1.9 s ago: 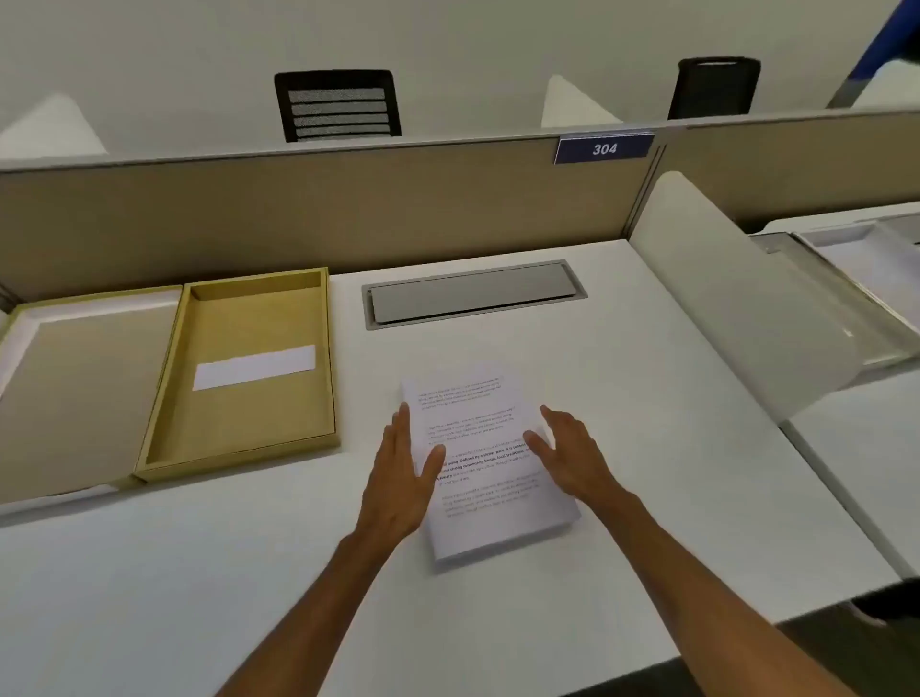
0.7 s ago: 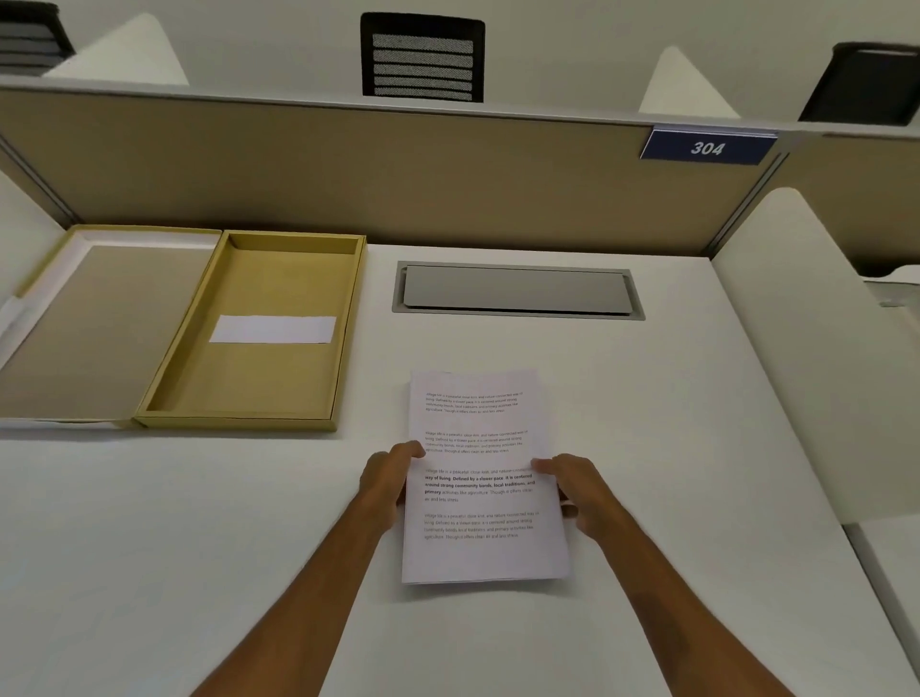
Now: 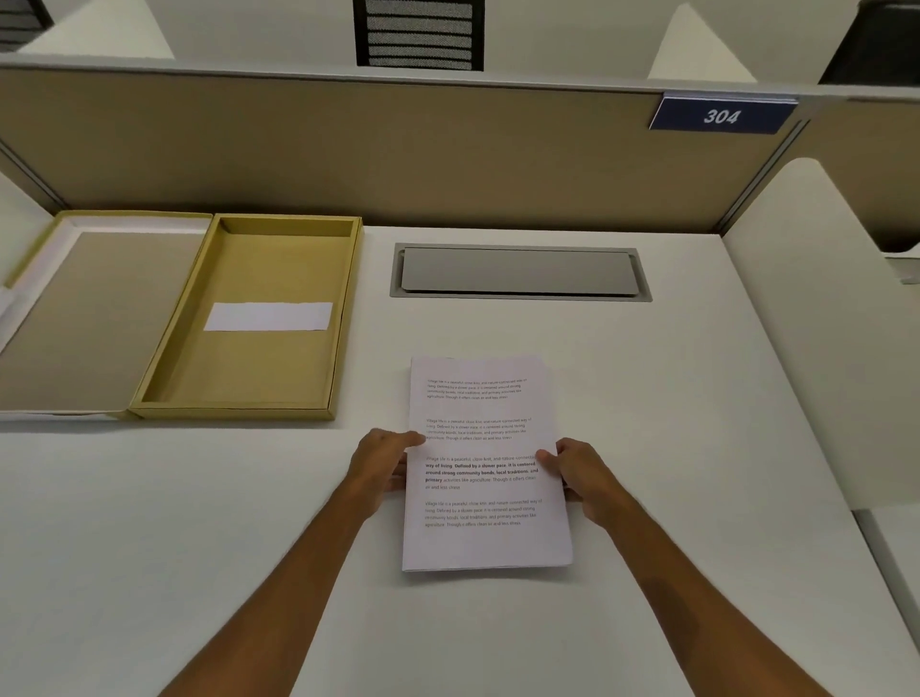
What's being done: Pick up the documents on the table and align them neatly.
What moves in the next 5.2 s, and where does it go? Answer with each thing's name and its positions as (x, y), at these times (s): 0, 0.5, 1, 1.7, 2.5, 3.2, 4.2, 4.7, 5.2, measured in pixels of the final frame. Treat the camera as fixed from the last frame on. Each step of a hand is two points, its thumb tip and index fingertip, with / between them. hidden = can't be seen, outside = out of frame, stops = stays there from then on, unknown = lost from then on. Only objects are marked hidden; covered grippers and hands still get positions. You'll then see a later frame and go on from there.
stack of printed documents: (483, 461) (485, 444) (483, 414) (480, 418) (488, 419) (490, 416) (489, 423) stops
left hand: (423, 439)/(413, 445) (422, 435)/(411, 425) (404, 445)/(401, 416) (396, 448)/(397, 416) (391, 372)/(397, 367) (380, 363)/(397, 372) (381, 360)/(399, 385) (390, 364)/(394, 375) (374, 363)/(391, 383)
right hand: (537, 453)/(538, 459) (540, 438)/(538, 420) (549, 444)/(551, 417) (547, 447)/(549, 420) (582, 386)/(589, 352) (592, 366)/(579, 365) (594, 373)/(575, 392) (586, 373)/(568, 385) (593, 363)/(587, 405)

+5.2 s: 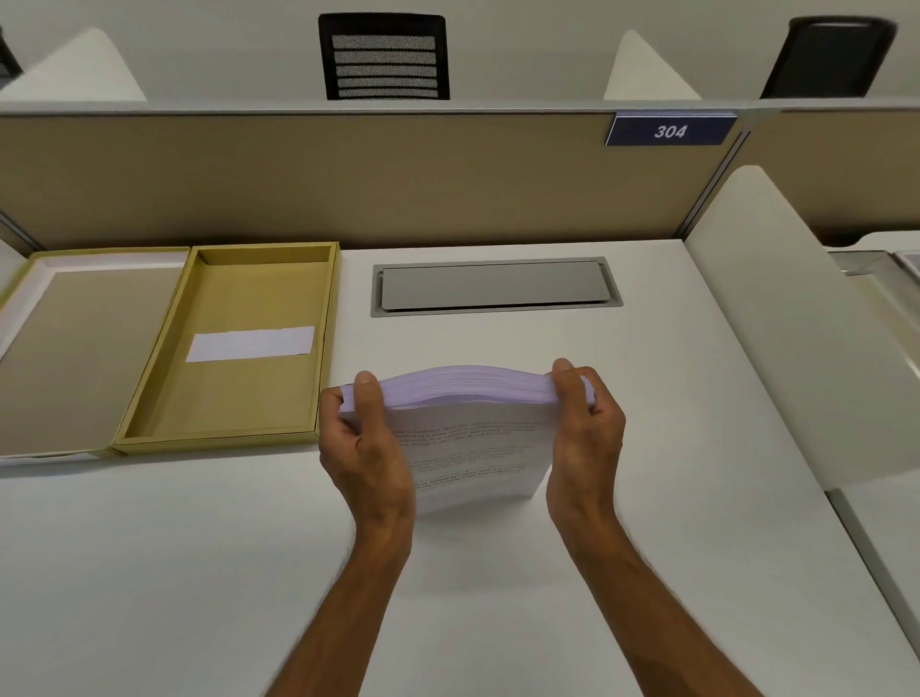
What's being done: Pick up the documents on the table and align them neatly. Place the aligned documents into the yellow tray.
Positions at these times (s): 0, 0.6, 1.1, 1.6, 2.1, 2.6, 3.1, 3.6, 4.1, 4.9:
stack of printed documents: (470, 433) (465, 436) (465, 438) (460, 440) (458, 434) (436, 451) (336, 459) (210, 361) (237, 323) (237, 332)
left hand: (356, 380)/(373, 398) (381, 408)/(373, 388) (381, 455)/(378, 417) (376, 464)/(371, 434) (377, 455)/(372, 427) (353, 436)/(343, 420) (253, 436)/(251, 430) (124, 325)/(126, 322) (180, 299)/(176, 304) (195, 303)/(190, 312)
right hand: (563, 366)/(560, 405) (531, 427)/(543, 399) (541, 440)/(542, 402) (536, 443)/(538, 404) (527, 438)/(527, 405) (503, 424)/(502, 398) (399, 425)/(406, 399) (273, 336)/(283, 318) (279, 302)/(295, 293) (271, 301)/(287, 311)

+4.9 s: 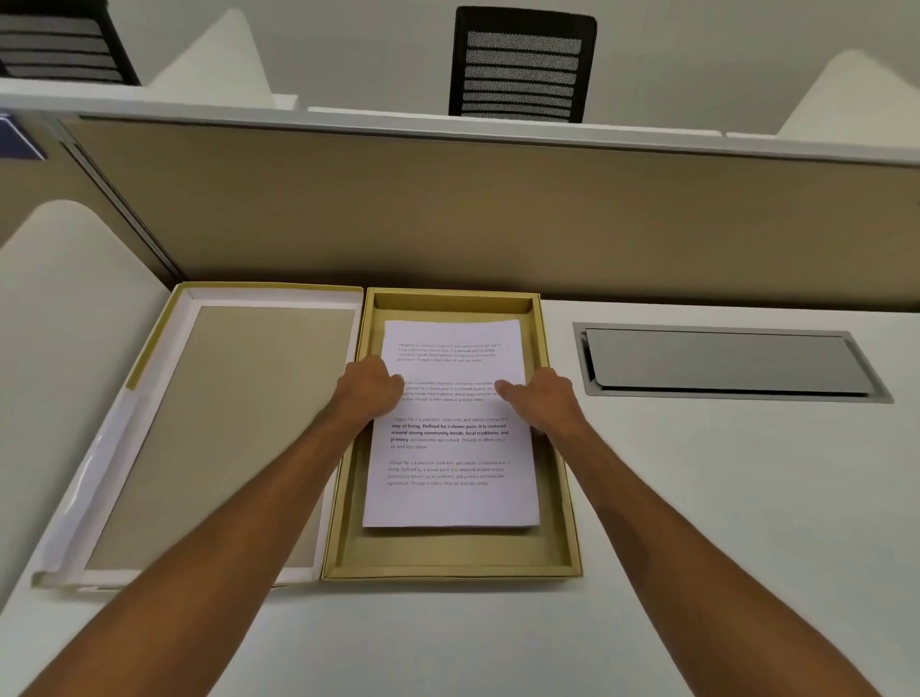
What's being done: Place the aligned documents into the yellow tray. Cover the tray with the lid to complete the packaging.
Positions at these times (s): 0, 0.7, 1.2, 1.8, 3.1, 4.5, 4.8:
left hand: (401, 374)/(385, 381) (413, 383)/(400, 387) (422, 384)/(399, 378) (458, 539)/(393, 420) (442, 404)/(369, 361) (299, 568)/(302, 561) (271, 570)/(263, 587)
right hand: (498, 381)/(516, 394) (497, 375)/(508, 384) (495, 363)/(522, 371) (448, 321)/(464, 312) (491, 388)/(512, 375) (434, 585)/(451, 521) (406, 634)/(422, 598)

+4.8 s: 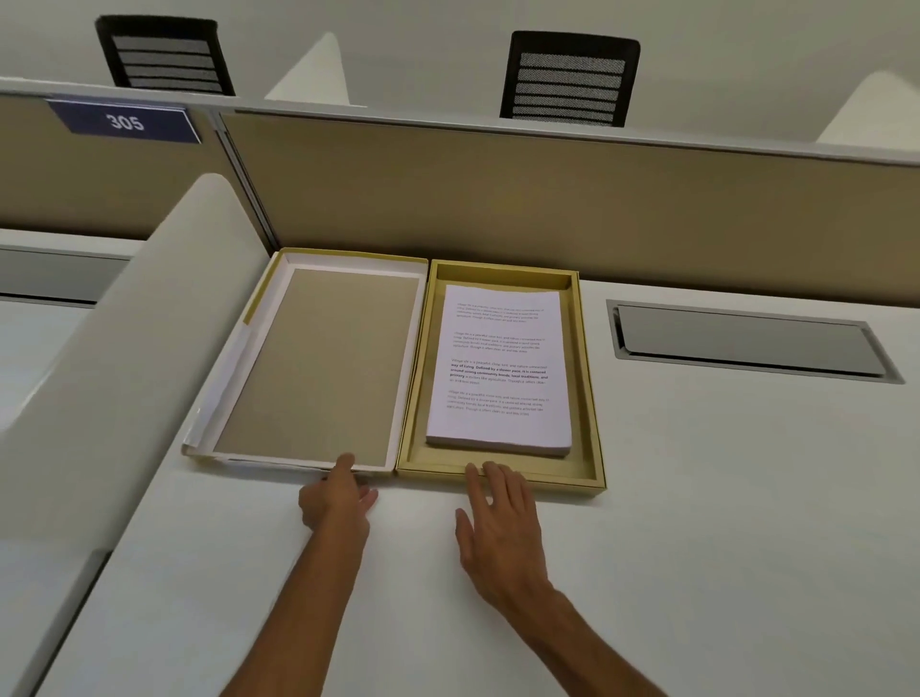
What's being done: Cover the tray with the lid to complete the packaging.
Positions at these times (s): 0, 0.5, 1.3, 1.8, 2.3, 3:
yellow box lid: (316, 361) (301, 344) (483, 341) (500, 361) (504, 367) (501, 372)
left hand: (358, 457)/(349, 473) (361, 463)/(320, 464) (444, 480)/(416, 430) (465, 507)/(450, 456) (456, 500)/(455, 464) (463, 397)/(436, 363)
right hand: (467, 498)/(474, 491) (458, 516)/(474, 486) (465, 496)/(491, 450) (590, 445)/(607, 449) (594, 465)/(587, 470) (563, 397)/(582, 373)

